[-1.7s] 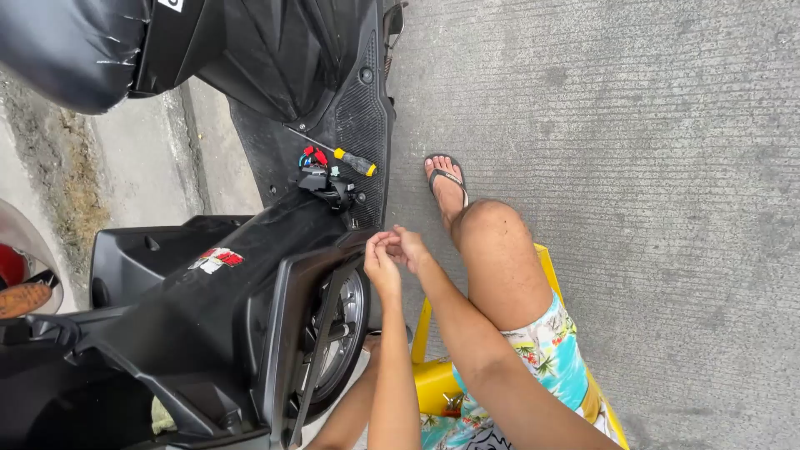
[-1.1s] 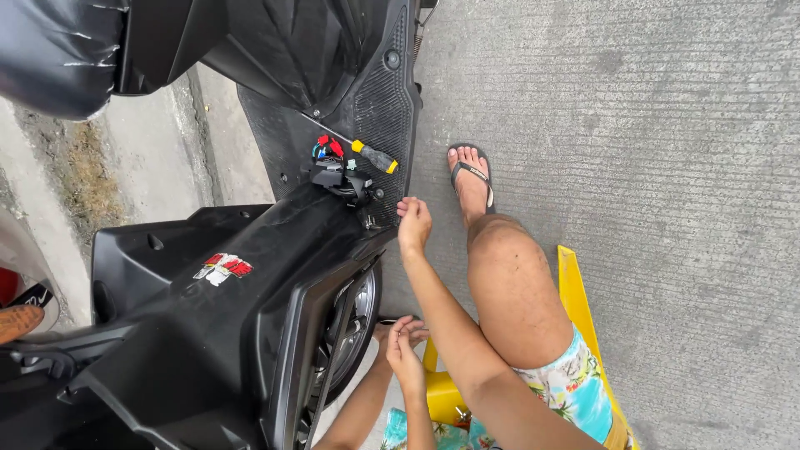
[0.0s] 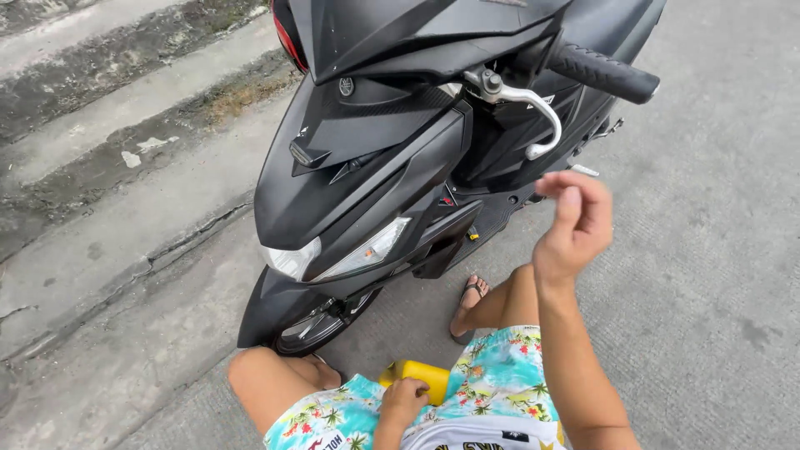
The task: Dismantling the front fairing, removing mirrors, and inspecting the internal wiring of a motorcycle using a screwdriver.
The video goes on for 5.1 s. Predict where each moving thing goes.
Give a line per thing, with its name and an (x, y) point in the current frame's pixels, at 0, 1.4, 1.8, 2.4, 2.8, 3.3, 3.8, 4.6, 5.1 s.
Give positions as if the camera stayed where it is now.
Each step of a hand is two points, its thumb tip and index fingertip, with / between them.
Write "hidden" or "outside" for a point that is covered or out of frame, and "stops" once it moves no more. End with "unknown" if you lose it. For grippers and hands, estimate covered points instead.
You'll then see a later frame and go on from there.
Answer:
black handlebar cover: (419, 35) (407, 64) (370, 48) (331, 8) (314, 20) (352, 163) (548, 331) hidden hidden
left hand: (428, 395)/(428, 388) (311, 80)/(336, 110) (307, 44)/(341, 66) outside outside (238, 122)/(251, 119) (476, 323)/(463, 285) (426, 408)/(420, 412) unknown

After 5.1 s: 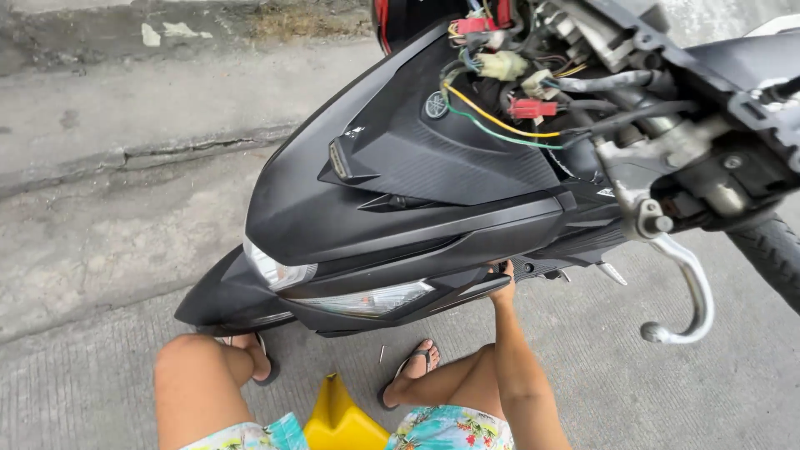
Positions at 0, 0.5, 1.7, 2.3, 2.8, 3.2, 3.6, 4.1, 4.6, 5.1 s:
hex key set in orange holder: hidden hidden (339, 440) (346, 414) (348, 417) (400, 394) (432, 394) (436, 443) outside outside
single silver hex key: (381, 354) (381, 354) (381, 354) (381, 354) (381, 354) (392, 347) (400, 341) (474, 379) outside (449, 412)
right hand: (501, 254)/(514, 247) (478, 272)/(486, 273) (454, 296)/(455, 293) (444, 305)/(441, 305) (380, 341)/(386, 346) (437, 341)/(424, 350) (409, 337)/(407, 345) (506, 386)/(497, 368) outside (472, 442)/(473, 423)

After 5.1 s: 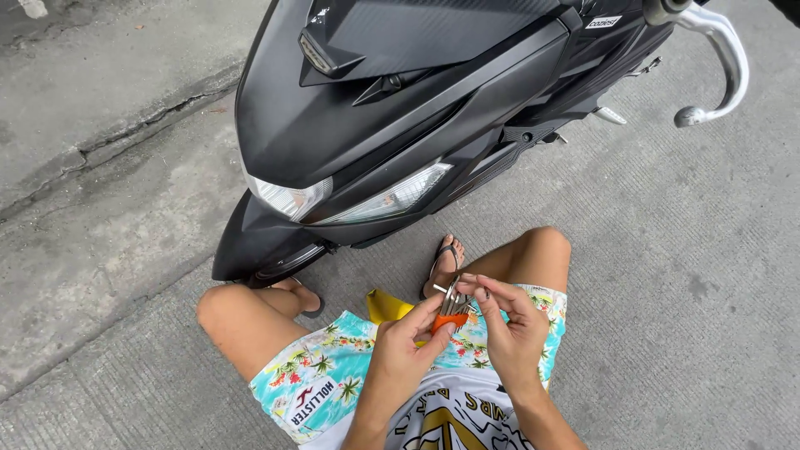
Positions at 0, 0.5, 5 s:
left hand: (453, 331)/(447, 293) (448, 327)/(442, 287) (406, 303)/(397, 300)
right hand: (481, 294)/(478, 280) (469, 286)/(463, 271) (526, 269)/(501, 265)

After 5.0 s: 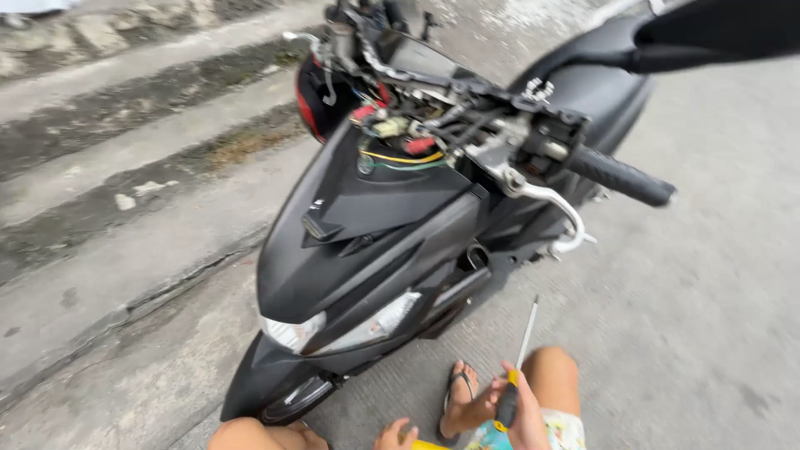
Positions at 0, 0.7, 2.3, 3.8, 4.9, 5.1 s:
yellow and black screwdriver: (516, 369) outside (416, 318) (536, 207) (530, 211) (532, 216)
left hand: (416, 428)/(409, 427) (391, 401)/(410, 400) (401, 266)/(421, 279) (567, 126)/(575, 143) (554, 131)/(564, 157) (557, 139)/(566, 159)
right hand: (521, 376)/(499, 376) outside (441, 340)/(452, 380) (551, 200)/(493, 226) (551, 200)/(502, 232) (557, 202)/(505, 228)

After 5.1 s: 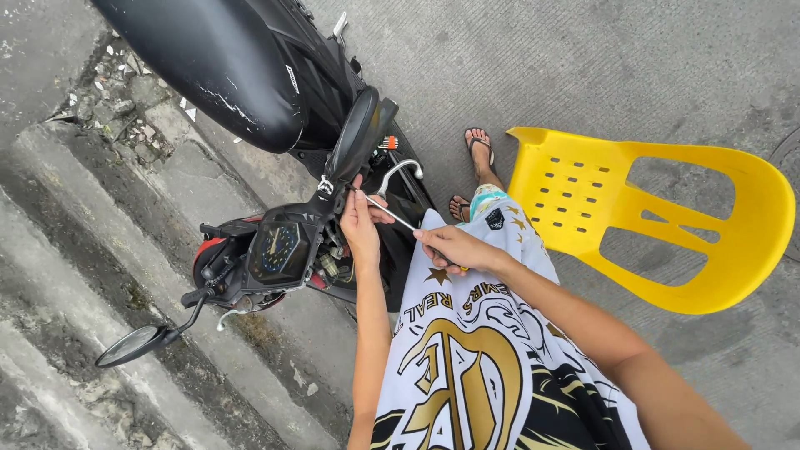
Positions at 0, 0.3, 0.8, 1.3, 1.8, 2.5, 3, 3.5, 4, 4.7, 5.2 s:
left hand: (356, 195)/(357, 177) (356, 193)/(355, 176) (359, 191)/(377, 188) (359, 191)/(375, 188) (369, 197)/(385, 198) (371, 214)/(385, 209) (366, 228)/(383, 220) (386, 212)/(403, 203) (384, 210)/(398, 195) (378, 201)/(390, 187) (372, 207)/(385, 191)
right hand: (416, 230)/(430, 258) (418, 223)/(430, 256) (419, 224)/(428, 252) (441, 223)/(432, 259) (447, 224)/(431, 259) (426, 231)/(424, 263) (419, 233)/(425, 260) (432, 227)/(424, 259) (424, 241)/(433, 256) (435, 251)/(450, 251) (440, 256)/(442, 260)

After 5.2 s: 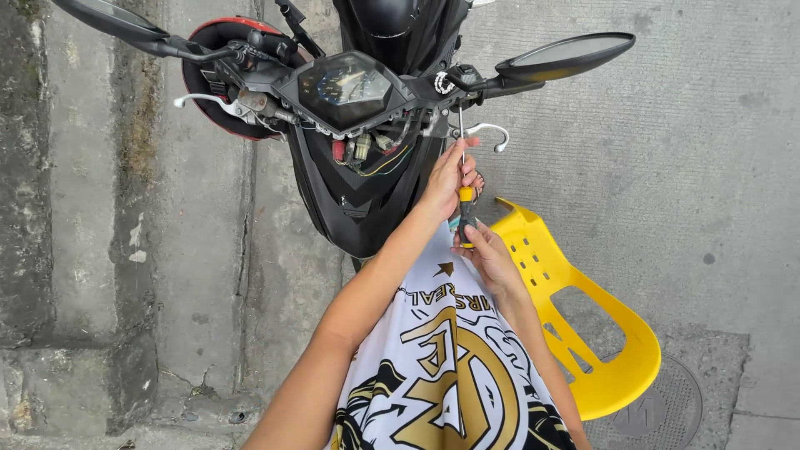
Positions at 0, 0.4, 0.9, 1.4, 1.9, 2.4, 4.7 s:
left hand: (460, 140)/(477, 139) (457, 131)/(474, 138) (456, 132)/(475, 140) (450, 128)/(469, 135) (447, 122)/(467, 130) (447, 132)/(461, 139) unknown
right hand: (468, 222)/(458, 228) (480, 215)/(450, 224) (481, 206)/(446, 221) (453, 211)/(459, 220) (449, 211)/(457, 214) (476, 182)/(470, 194) (426, 105)/(422, 107)

